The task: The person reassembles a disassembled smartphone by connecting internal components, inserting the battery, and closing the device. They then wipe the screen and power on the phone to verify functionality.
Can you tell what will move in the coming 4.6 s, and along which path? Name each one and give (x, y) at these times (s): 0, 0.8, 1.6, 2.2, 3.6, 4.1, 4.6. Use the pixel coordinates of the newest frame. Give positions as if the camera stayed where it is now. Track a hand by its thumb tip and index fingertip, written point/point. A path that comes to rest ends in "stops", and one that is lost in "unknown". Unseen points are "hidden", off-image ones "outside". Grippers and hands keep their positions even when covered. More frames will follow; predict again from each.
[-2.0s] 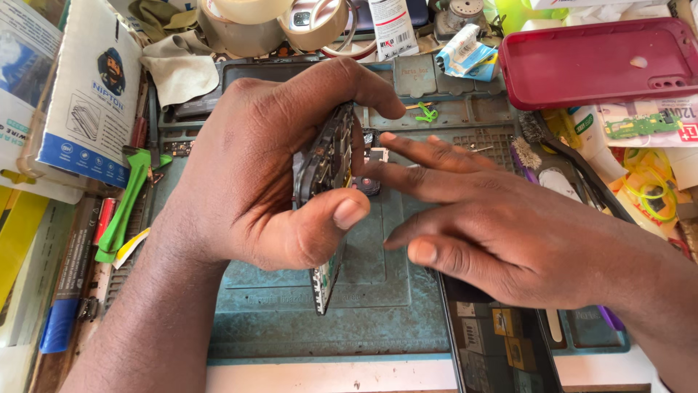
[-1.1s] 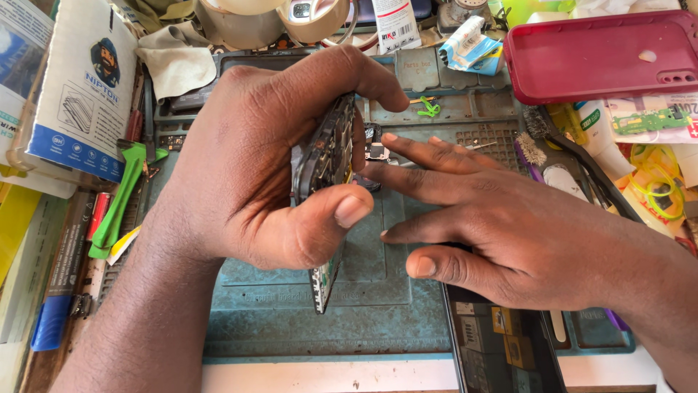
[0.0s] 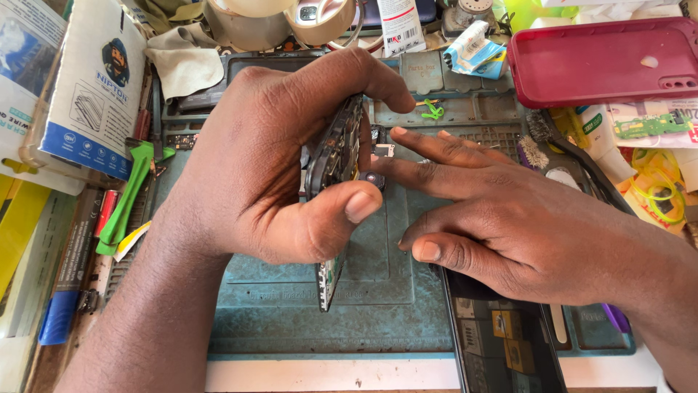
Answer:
opened Vivo smartphone with exposed battery: (335, 196) (337, 195) (330, 205) (340, 165) (359, 101) (349, 80) (421, 165)
left hand: (385, 195)/(389, 102) (391, 190)/(390, 96) (380, 195)/(387, 101) (286, 129)/(385, 18) (392, 111)/(404, 53) (386, 90)/(385, 13) (438, 196)/(445, 153)
right hand: (423, 262)/(422, 250) (418, 269)/(416, 259) (417, 267)/(399, 226) (418, 230)/(415, 181) (458, 168)/(437, 129) (457, 161)/(451, 124) (467, 153)/(482, 133)

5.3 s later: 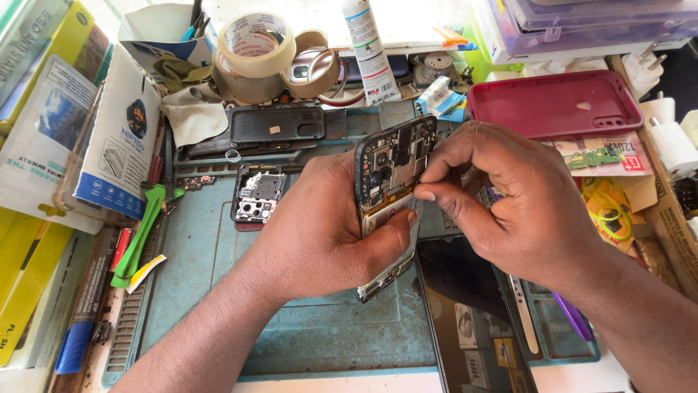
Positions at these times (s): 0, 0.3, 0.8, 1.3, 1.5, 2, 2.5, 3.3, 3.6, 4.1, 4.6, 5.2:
opened Vivo smartphone with exposed battery: (390, 202) (381, 190) (323, 134) (325, 138) (330, 141) (341, 149) (354, 155) (295, 120) (285, 112) (291, 118) (304, 114) (309, 118)
black tweezers: hidden hidden hidden hidden hidden hidden hidden (618, 319) (618, 319) (618, 319) (637, 317) hidden
left hand: (404, 225)/(404, 194) (398, 211)/(404, 181) (347, 131)/(328, 70) (355, 141)/(314, 59) (357, 153)/(309, 57) (376, 165)/(367, 85) (389, 173)/(394, 110) (322, 123)/(303, 51) (317, 117)/(300, 58) (313, 123)/(281, 28) (325, 111)/(302, 52) (336, 118)/(318, 55)
right hand: (428, 191)/(439, 178) (433, 184)/(444, 166) (425, 188)/(418, 170) (429, 197)/(431, 176) (426, 202)/(434, 180) (428, 205)/(435, 188) (421, 213)/(437, 195) (505, 183)/(525, 175) (532, 194)/(538, 179) (591, 162)/(602, 161) (619, 328)/(604, 286) (643, 245)/(652, 223)

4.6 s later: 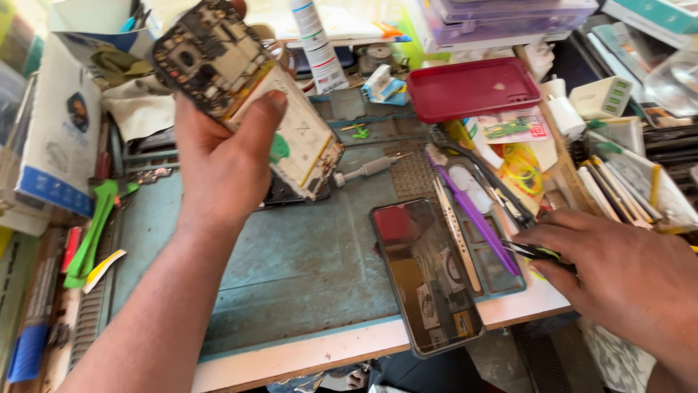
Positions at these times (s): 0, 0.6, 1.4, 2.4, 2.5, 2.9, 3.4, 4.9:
opened Vivo smartphone with exposed battery: (253, 100) (258, 104) (268, 107) (243, 115) (234, 111) (204, 104) (202, 111) (210, 119)
thin metal spudger: hidden (519, 231) (493, 187) (431, 70) (452, 65) (435, 83) (435, 166) (429, 205)
black tweezers: (542, 255) hidden hidden hidden hidden hidden (547, 200) (547, 200)
left hand: (272, 97)/(246, 44) (283, 103)/(261, 47) (294, 106)/(271, 47) (250, 109)/(234, 23) (239, 104)/(227, 17) (183, 85)/(173, 4) (182, 83)/(178, 14) (179, 88)/(179, 21)
right hand: (527, 263)/(515, 233) (539, 196)/(544, 178) (503, 208)/(522, 209) (446, 62)/(431, 28) (464, 54)/(449, 38) (454, 84)/(427, 28) (368, 165)/(361, 145) (351, 182)/(379, 178)

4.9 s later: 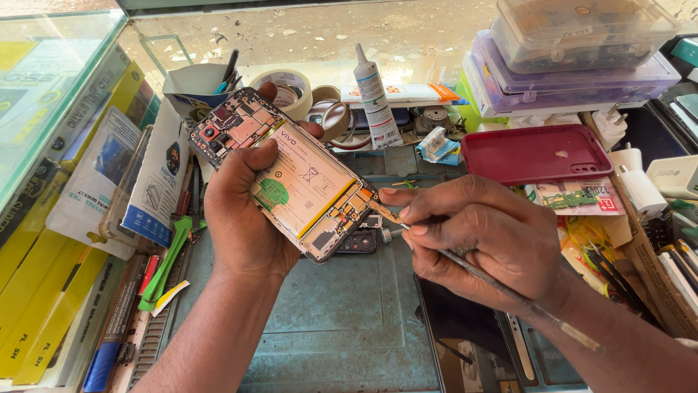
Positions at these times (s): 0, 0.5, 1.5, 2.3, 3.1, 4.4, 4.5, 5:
opened Vivo smartphone with exposed battery: (284, 172) (284, 172) (294, 171) (294, 172) (299, 170) (253, 154) (265, 156) (312, 180)
thin metal spudger: (485, 276) (490, 269) (492, 208) (497, 218) (495, 216) (449, 210) (448, 206) hidden
left hand: (264, 148)/(269, 91) (264, 148)/(270, 94) (307, 173)/(274, 86) (311, 178)/(275, 102) (321, 176)/(278, 101) (267, 156)/(223, 79) (279, 158)/(240, 83) (326, 184)/(284, 108)
right hand: (405, 242)/(434, 243) (409, 239)/(429, 234) (405, 212)/(409, 201) (405, 210)/(428, 206) (409, 205)/(429, 200) (445, 231)/(440, 196) (448, 226)/(437, 193) (397, 268)/(365, 204)

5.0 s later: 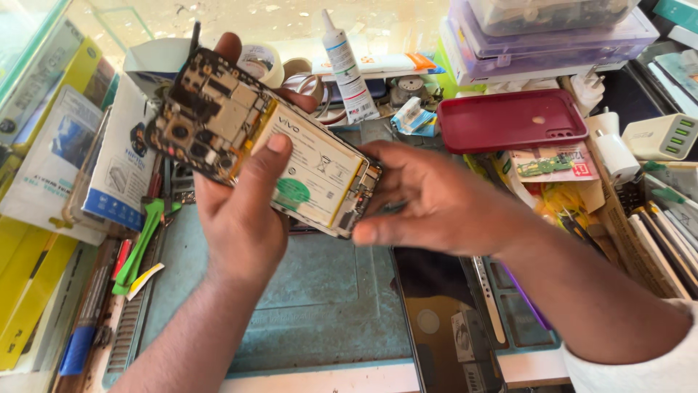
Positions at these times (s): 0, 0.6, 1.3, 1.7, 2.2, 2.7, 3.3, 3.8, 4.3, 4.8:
opened Vivo smartphone with exposed battery: (267, 144) (311, 175) (336, 243) (335, 237) (338, 236) (341, 233) (343, 233) (338, 234) (336, 236) (342, 233)
left hand: (279, 145)/(234, 66) (146, 157)/(274, 86) (323, 199)/(333, 184) (323, 200)/(326, 176) (325, 193)/(333, 177) (339, 181)/(343, 172) (337, 185)/(340, 174) (339, 181)/(341, 169) (347, 191)/(341, 171) (350, 197)/(354, 143)
right hand: (362, 234)/(331, 169) (397, 166)/(368, 132) (370, 233)/(349, 207) (369, 227)/(348, 193) (369, 225)/(349, 196) (372, 222)/(354, 194) (374, 219)/(356, 192) (371, 210)/(355, 181) (373, 205)/(363, 189) (373, 211)/(373, 194)

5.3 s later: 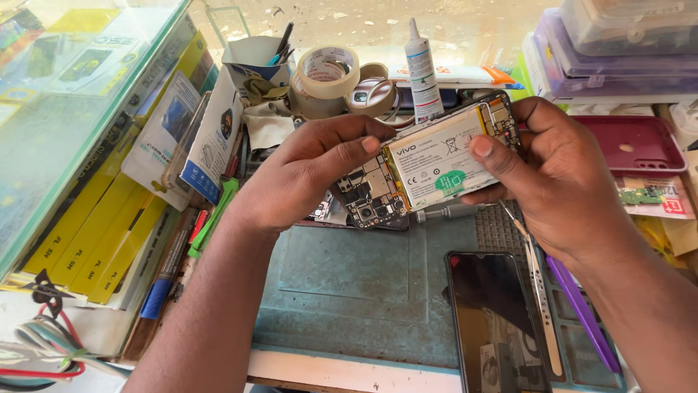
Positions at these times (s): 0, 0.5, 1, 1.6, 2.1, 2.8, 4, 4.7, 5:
opened Vivo smartphone with exposed battery: (425, 162) (430, 159) (425, 165) (406, 191) (402, 188) (423, 156) (425, 183) (418, 184) (422, 188)
left hand: (373, 141)/(393, 134) (380, 159)/(400, 136) (374, 157)/(399, 134) (362, 171)/(397, 108) (375, 145)/(393, 89) (437, 209)/(434, 133) (445, 235)/(443, 141) (435, 237)/(449, 145) (444, 236)/(441, 148)
right hand: (479, 141)/(476, 121) (484, 137)/(483, 117) (475, 146)/(480, 120) (443, 201)/(448, 130) (430, 247)/(424, 147) (434, 225)/(448, 137) (451, 199)/(447, 186) (450, 207)/(438, 158) (451, 206)/(439, 161)

